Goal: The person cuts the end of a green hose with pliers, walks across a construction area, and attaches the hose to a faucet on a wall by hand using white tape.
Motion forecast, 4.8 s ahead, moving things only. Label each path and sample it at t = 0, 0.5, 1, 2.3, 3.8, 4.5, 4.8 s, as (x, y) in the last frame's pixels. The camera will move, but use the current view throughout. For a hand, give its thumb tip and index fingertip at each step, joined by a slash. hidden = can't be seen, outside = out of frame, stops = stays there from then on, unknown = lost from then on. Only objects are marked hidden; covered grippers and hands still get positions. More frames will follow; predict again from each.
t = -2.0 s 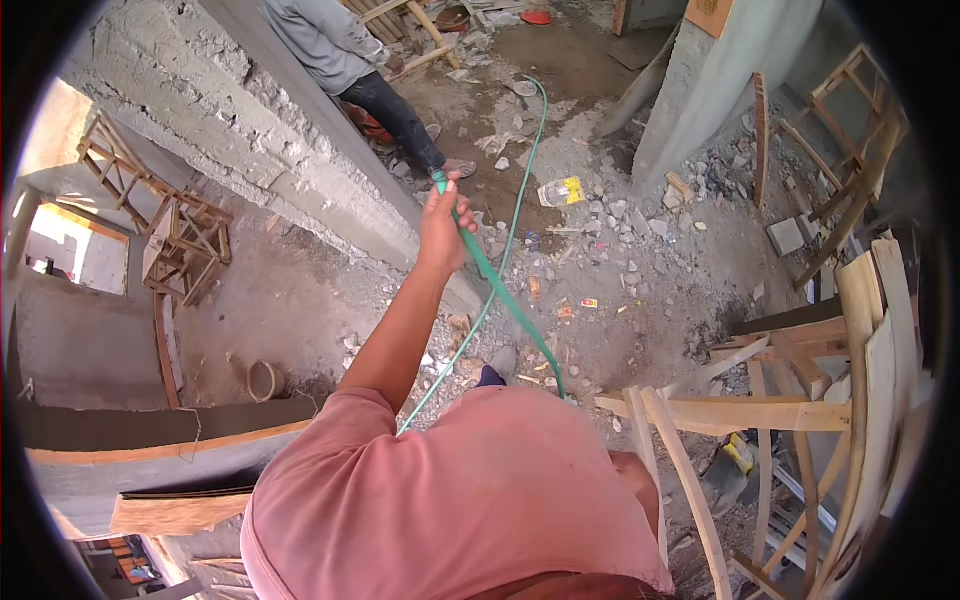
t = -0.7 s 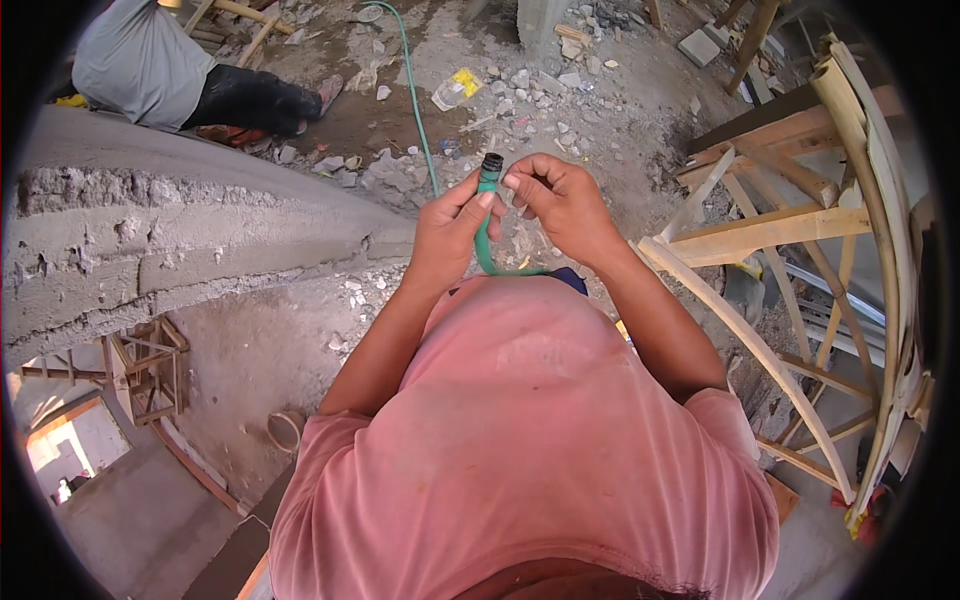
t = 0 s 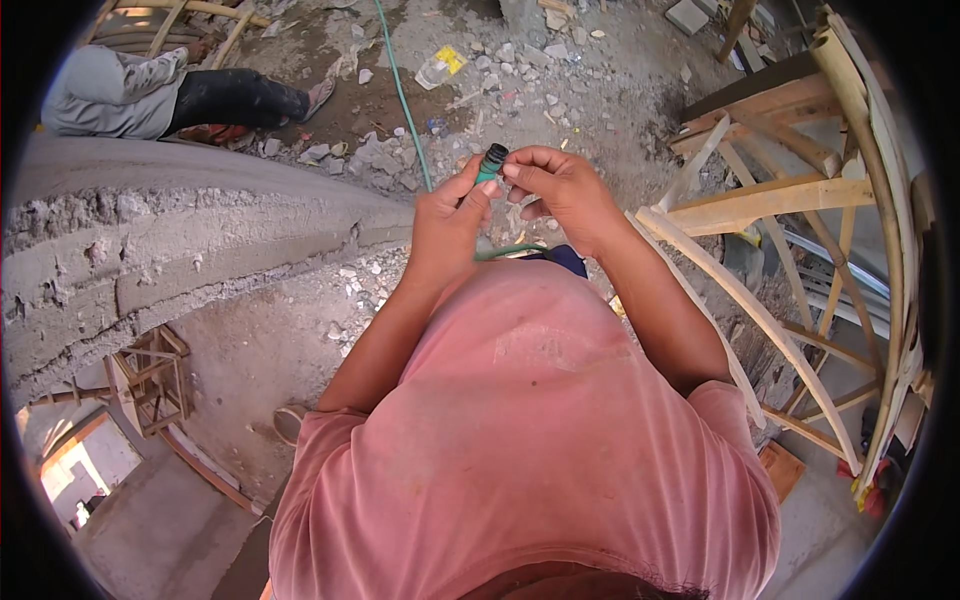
green garden hose: (487, 177) (414, 224) (408, 261) (559, 261) (656, 450) (661, 463) (666, 476)
green-handled pliers: hidden hidden (245, 16) (639, 362) (684, 491) stops
black hose connector: (497, 154) (387, 152) (377, 201) (616, 206) (697, 440) (689, 455) (696, 465)
left hand: (491, 184)/(489, 160) (396, 177)/(400, 162) (387, 229)/(389, 204) (606, 230)/(625, 219) (687, 441)/(693, 432) (677, 460)/(690, 447) (686, 472)/(698, 457)
right hand: (513, 170)/(503, 168) (423, 56)/(428, 82) (294, 79)/(318, 47) (637, 346)/(632, 332) (658, 486)/(665, 489) (664, 492)/(679, 487) (658, 486)/(676, 486)

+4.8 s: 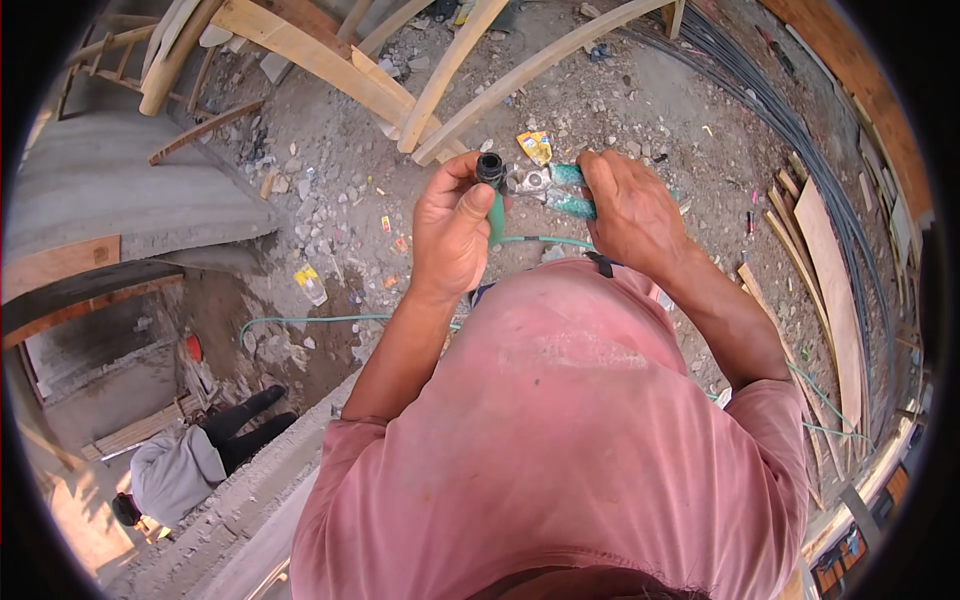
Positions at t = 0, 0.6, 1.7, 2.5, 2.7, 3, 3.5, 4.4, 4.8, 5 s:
green garden hose: (497, 222) (497, 205) (499, 223) (494, 197) (499, 195) (503, 201) (500, 204) (522, 214) (523, 238) (511, 256)
green-handled pliers: (562, 186) (565, 193) (573, 199) (601, 178) (581, 198) (577, 208) (570, 222) (575, 197) (583, 196) (588, 176)
black hose connector: (490, 167) (498, 166) (491, 174) (494, 160) (502, 160) (508, 167) (506, 170) (520, 172) (516, 180) (514, 223)
left hand: (485, 191)/(483, 163) (496, 177)/(497, 151) (487, 179)/(501, 163) (498, 166)/(507, 153) (504, 168)/(511, 154) (511, 175)/(517, 160) (515, 175)/(516, 161) (527, 179)/(531, 164) (489, 170)/(525, 172) (490, 204)/(528, 179)
right hand: (598, 198)/(590, 171) (594, 217)/(590, 187) (600, 223)/(591, 200) (623, 217)/(612, 198) (616, 241)/(603, 227) (609, 244)/(593, 224) (600, 259)/(584, 243) (597, 217)/(595, 198) (587, 211)/(581, 196) (578, 197)/(577, 185)

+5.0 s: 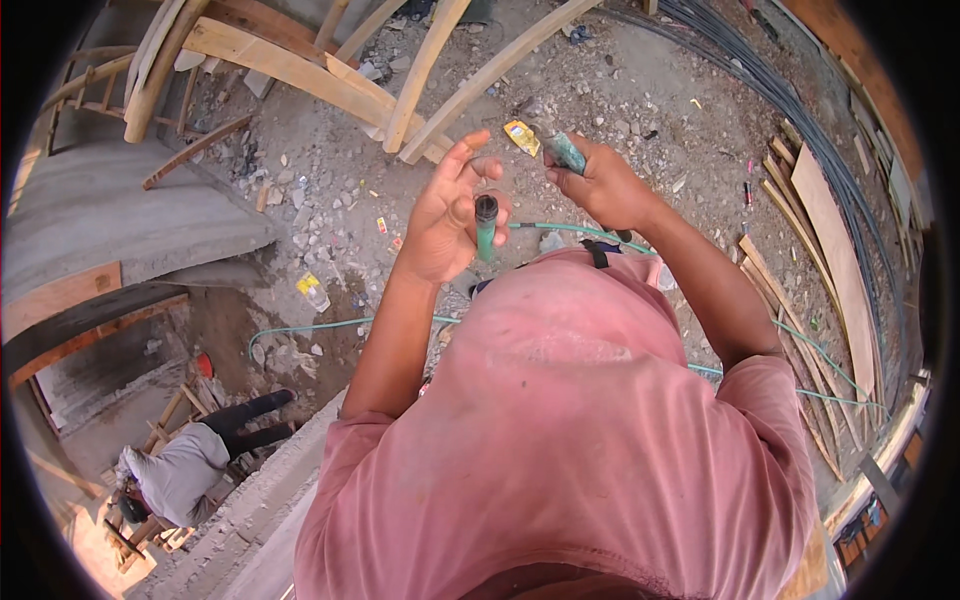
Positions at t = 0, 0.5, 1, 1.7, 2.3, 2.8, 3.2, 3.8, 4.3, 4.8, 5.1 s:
green garden hose: (486, 240) (481, 247) (534, 201) (515, 267) (453, 228) (806, 111) (875, 243) (881, 179) (808, 366) (829, 366) (856, 456)
green-handled pliers: (567, 154) (610, 186) (547, 178) (556, 256) (620, 364) (767, 333) (903, 323) hidden hidden hidden hidden
black hose connector: (486, 207) (464, 227) (493, 245) (530, 270) (471, 171) (862, 92) (886, 145) (899, 183) (906, 324) (887, 417) (873, 455)
left hand: (456, 189)/(498, 162) (464, 171)/(487, 195) (526, 159)/(530, 179) (519, 270)/(508, 268) (466, 174)/(474, 187) (863, 96)/(848, 100) (900, 274)/(890, 268) (899, 186)/(894, 189) (749, 173)/(736, 168) (835, 173)/(826, 167) (893, 193)/(886, 186)
right hand: (555, 176)/(553, 164) (591, 183)/(571, 166) (541, 203)/(551, 180) (527, 275)/(539, 267) (622, 335)/(617, 339) (729, 326)/(728, 309) (852, 344)/(842, 305) (865, 267)/(864, 259) (764, 351)/(754, 355) (844, 377)/(837, 382) (874, 449)/(866, 452)

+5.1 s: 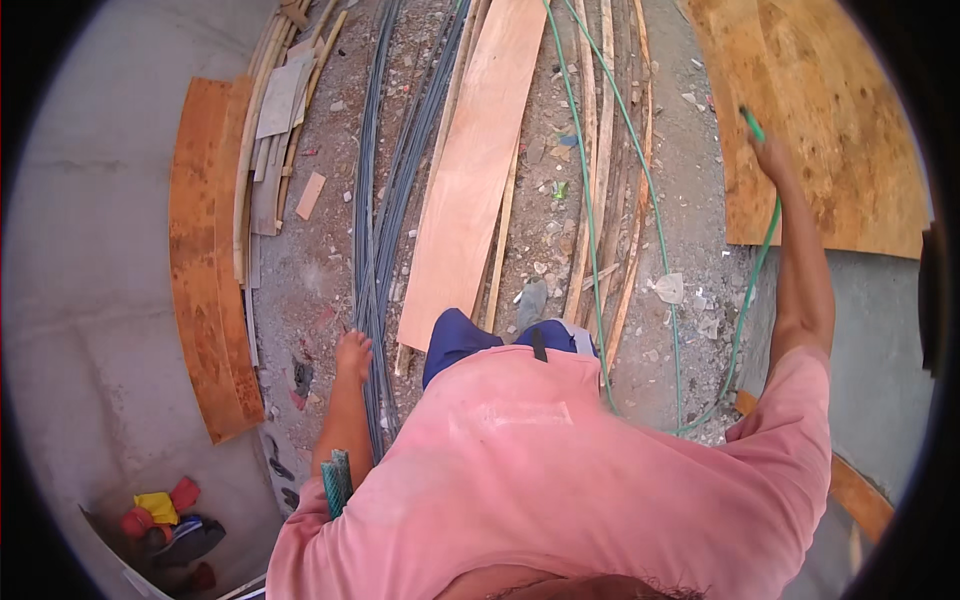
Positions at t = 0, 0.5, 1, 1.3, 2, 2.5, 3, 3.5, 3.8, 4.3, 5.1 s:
green garden hose: (771, 225) (413, 152) (375, 197) (302, 160) (199, 122) (199, 72) (217, 43) outside outside outside outside
black hose connector: (744, 111) (190, 248) (349, 193) (277, 164) (187, 131) (186, 95) (203, 55) (228, 23) outside outside outside
left hand: (357, 332)/(360, 332) (240, 200)/(271, 158) (338, 189)/(360, 173) (287, 149)/(290, 156) (181, 123)/(193, 137) (182, 93)/(189, 99) (202, 53)/(208, 54) (227, 23)/(233, 19) (246, 5)/(249, 5) outside outside
right hand: (739, 126)/(745, 138) (260, 236)/(286, 198) (364, 221)/(385, 211) (306, 168)/(315, 158) (190, 137)/(204, 130) (192, 86)/(192, 80) (207, 53)/(211, 54) (246, 3)/(255, 3) outside outside outside

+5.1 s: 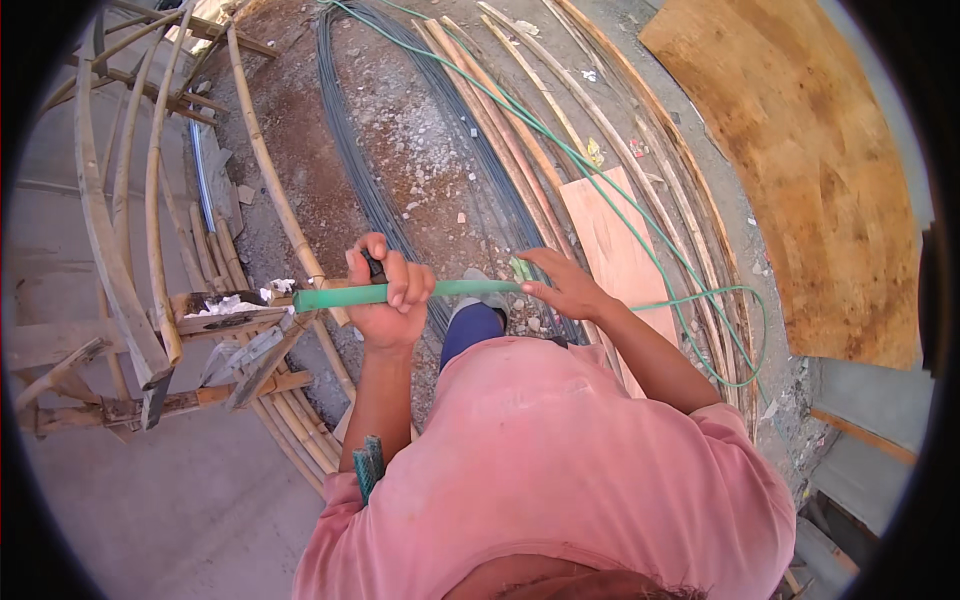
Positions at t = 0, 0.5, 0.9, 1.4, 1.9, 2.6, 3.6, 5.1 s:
green garden hose: (442, 288) (315, 79) (304, 61) (256, 37) outside outside outside outside
black hose connector: (375, 267) (264, 79) outside outside outside hidden outside outside
left hand: (346, 256)/(380, 257) (248, 79)/(266, 69) outside (198, 2)/outside outside outside outside outside
right hand: (529, 290)/(528, 254) (615, 275)/(619, 271) (508, 128)/(523, 117) (437, 68)/(440, 73) (381, 16)/(387, 14) outside outside outside

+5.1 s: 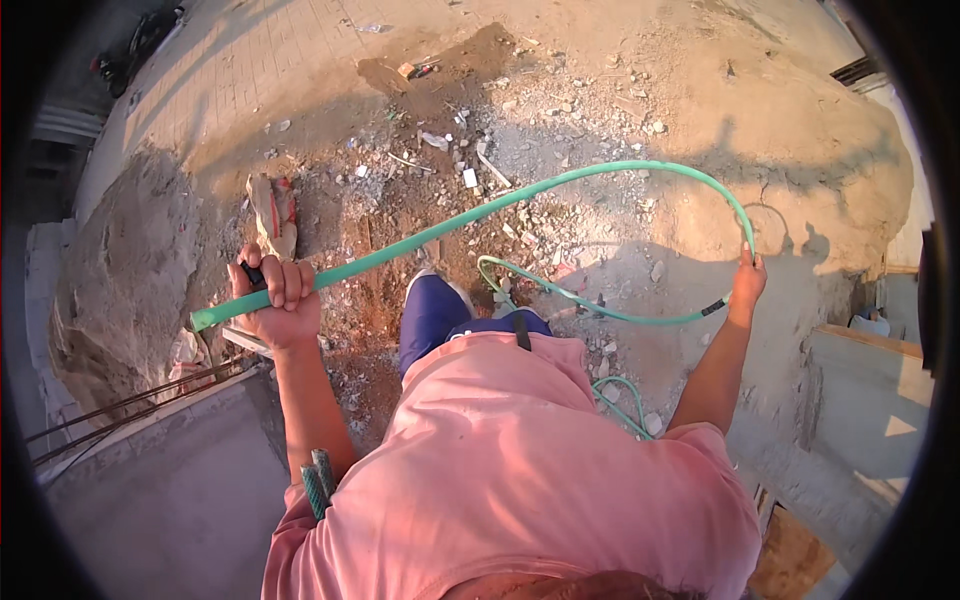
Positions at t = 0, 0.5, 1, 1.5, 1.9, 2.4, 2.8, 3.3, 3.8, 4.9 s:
green garden hose: (465, 219) (390, 27) outside outside outside outside outside outside outside outside
black hose connector: (254, 274) (250, 91) outside outside outside outside outside outside outside hidden
thin wire loop: hidden hidden hidden hidden hidden hidden hidden hidden (523, 41) outside
left hand: (227, 268)/(251, 265) (241, 90)/(253, 82) outside outside outside outside outside outside outside outside
right hand: (751, 246)/(745, 257) (786, 97)/(788, 120) (627, 60)/(633, 75) (591, 11)/(596, 23) (569, 1)/(570, 11) outside/(499, 9) outside (527, 36)/(527, 40) (519, 41)/(518, 42) outside

